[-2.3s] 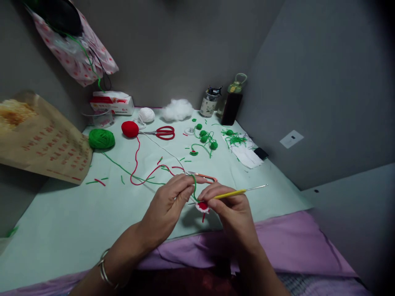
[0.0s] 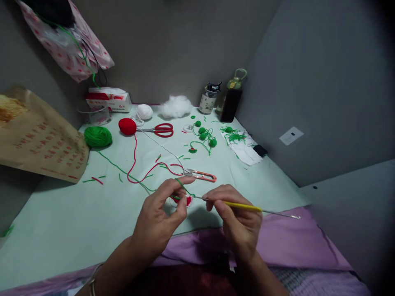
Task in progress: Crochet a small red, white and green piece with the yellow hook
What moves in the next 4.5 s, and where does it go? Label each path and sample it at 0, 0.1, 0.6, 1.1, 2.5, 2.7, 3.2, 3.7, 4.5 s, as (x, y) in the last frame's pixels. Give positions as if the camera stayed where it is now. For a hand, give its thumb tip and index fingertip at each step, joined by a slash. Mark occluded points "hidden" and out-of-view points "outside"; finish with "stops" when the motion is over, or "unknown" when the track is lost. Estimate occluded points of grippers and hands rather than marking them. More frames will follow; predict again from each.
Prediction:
yellow crochet hook: (243, 207) (243, 199) (235, 203) (239, 210) (239, 192) (245, 205) (250, 219) (248, 207) (249, 205)
small red, white and green crochet piece: (187, 201) (187, 200) (197, 202) (187, 202) (191, 205) stops
left hand: (183, 195)/(194, 181) (184, 196)/(197, 185) (198, 199)/(201, 184) (196, 193)/(196, 173) (192, 195)/(194, 178) (192, 196)/(194, 180) stops
right hand: (216, 199)/(209, 201) (219, 196)/(214, 197) (207, 196)/(202, 196) (208, 199)/(201, 195) (218, 192)/(210, 197) (215, 201)/(207, 203) (215, 209)/(206, 207) (220, 203)/(212, 205) (223, 201)/(215, 202)

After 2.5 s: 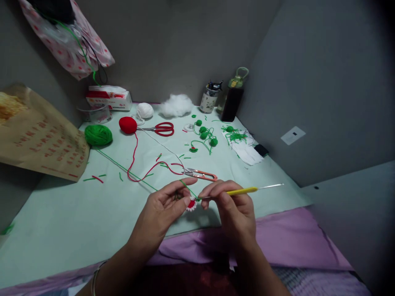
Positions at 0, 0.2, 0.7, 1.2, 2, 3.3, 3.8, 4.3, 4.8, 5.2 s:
yellow crochet hook: (241, 192) (247, 205) (252, 219) (250, 207) (251, 205) (247, 222) (241, 188) (252, 202) (252, 233) (242, 222)
small red, white and green crochet piece: (191, 204) (191, 203) (194, 203) (194, 203) (194, 203) (202, 203) (200, 203) (198, 204) (196, 201) (194, 197)
left hand: (193, 195)/(195, 177) (193, 195)/(195, 179) (195, 196)/(197, 182) (196, 196)/(198, 181) (194, 194)/(197, 180) (203, 202)/(202, 185) (200, 198)/(197, 178) (198, 197)/(197, 181) (199, 198)/(196, 180) (195, 193)/(189, 175)
right hand: (220, 192)/(211, 197) (217, 200)/(208, 203) (216, 208)/(207, 207) (222, 203)/(213, 205) (224, 201)/(216, 202) (211, 203)/(203, 202) (225, 187)/(217, 192) (225, 199)/(217, 202) (214, 213)/(204, 210) (208, 207)/(199, 206)

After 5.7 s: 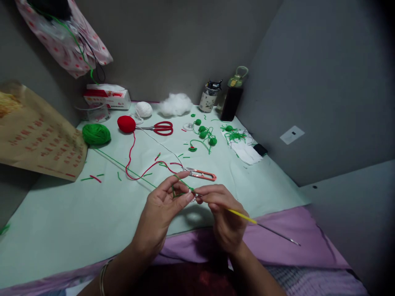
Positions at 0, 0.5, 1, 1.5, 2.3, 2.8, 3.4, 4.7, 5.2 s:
yellow crochet hook: (242, 216) (241, 201) (241, 209) (233, 227) (234, 194) (234, 202) (224, 251) (244, 242) (239, 244)
small red, white and green crochet piece: (194, 195) (193, 194) (193, 196) (188, 195) (203, 200) (194, 210) (192, 197) stops
left hand: (194, 191)/(189, 174) (194, 190)/(188, 169) (192, 191)/(186, 170) (190, 194)/(184, 175) (200, 200)/(199, 172) (190, 190)/(202, 176) (189, 188)/(204, 175) (191, 192)/(206, 174) (185, 197)/(206, 173)
right hand: (208, 203)/(199, 201) (214, 194)/(206, 197) (209, 201)/(200, 201) (200, 209)/(189, 207) (212, 193)/(206, 197) (210, 204)/(200, 209) (206, 219)/(192, 214) (210, 214)/(198, 212) (209, 215)/(196, 211)

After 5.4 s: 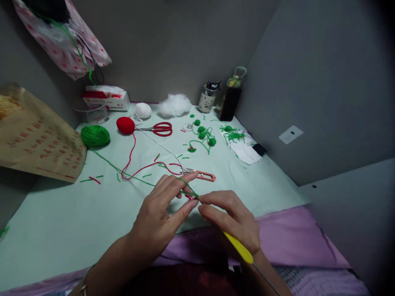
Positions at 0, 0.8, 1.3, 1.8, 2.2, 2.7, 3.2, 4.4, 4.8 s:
yellow crochet hook: (238, 247) (246, 200) (249, 201) (226, 232) (235, 199) (235, 190) (238, 193) (239, 188) (251, 206)
small red, white and green crochet piece: (193, 198) (196, 203) (192, 204) (187, 196) (199, 200) (202, 203) (204, 207) (198, 204) (197, 204)
left hand: (193, 199)/(202, 176) (199, 202)/(197, 178) (192, 205)/(199, 185) (201, 198)/(197, 175) (201, 198)/(199, 178) (178, 191)/(196, 177) (196, 195)/(201, 170) (200, 201)/(198, 176) (197, 199)/(195, 177)
right hand: (208, 216)/(195, 209) (223, 200)/(214, 201) (224, 201)/(214, 205) (202, 204)/(195, 198) (211, 194)/(205, 196) (217, 190)/(211, 193) (216, 194)/(210, 196) (224, 189)/(214, 195) (223, 203)/(214, 204)

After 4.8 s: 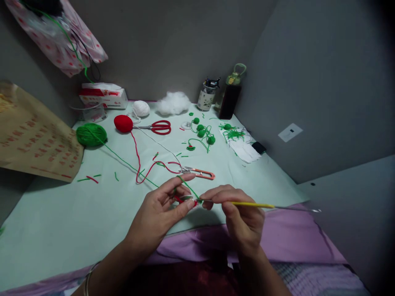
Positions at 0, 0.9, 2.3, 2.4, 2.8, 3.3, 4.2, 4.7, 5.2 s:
yellow crochet hook: (251, 205) (254, 221) (222, 231) (222, 234) (230, 197) (242, 192) (248, 205) (215, 235) (232, 194)
small red, white and green crochet piece: (196, 203) (192, 201) (187, 198) (187, 197) (199, 204) (196, 205) (190, 204) (186, 197) (195, 199)
right hand: (222, 201)/(212, 202) (217, 212)/(204, 209) (200, 203)/(191, 197) (201, 205)/(193, 197) (207, 193)/(201, 194) (221, 195)/(211, 199) (221, 201)/(211, 203) (200, 204)/(191, 196) (209, 191)/(202, 192)

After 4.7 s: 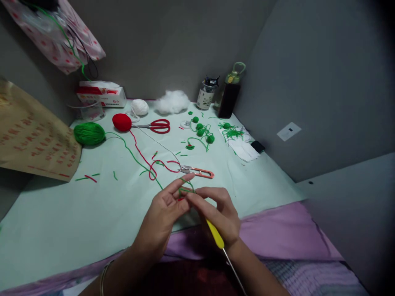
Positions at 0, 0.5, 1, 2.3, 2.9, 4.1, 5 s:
yellow crochet hook: (215, 234) (232, 192) (233, 184) (242, 191) (234, 255) (238, 238) (227, 255)
small red, white and green crochet piece: (186, 196) (195, 197) (196, 197) (194, 203) (191, 201) (193, 199) (197, 207)
left hand: (197, 195)/(194, 173) (201, 198)/(198, 176) (195, 194)/(195, 178) (193, 190)/(197, 177) (197, 196)/(192, 175) (192, 190)/(187, 166) (199, 194)/(197, 176)
right hand: (199, 203)/(190, 194) (209, 189)/(202, 190) (215, 184)/(208, 188) (222, 193)/(212, 199) (200, 218)/(193, 205) (206, 214)/(196, 205) (201, 219)/(192, 215)

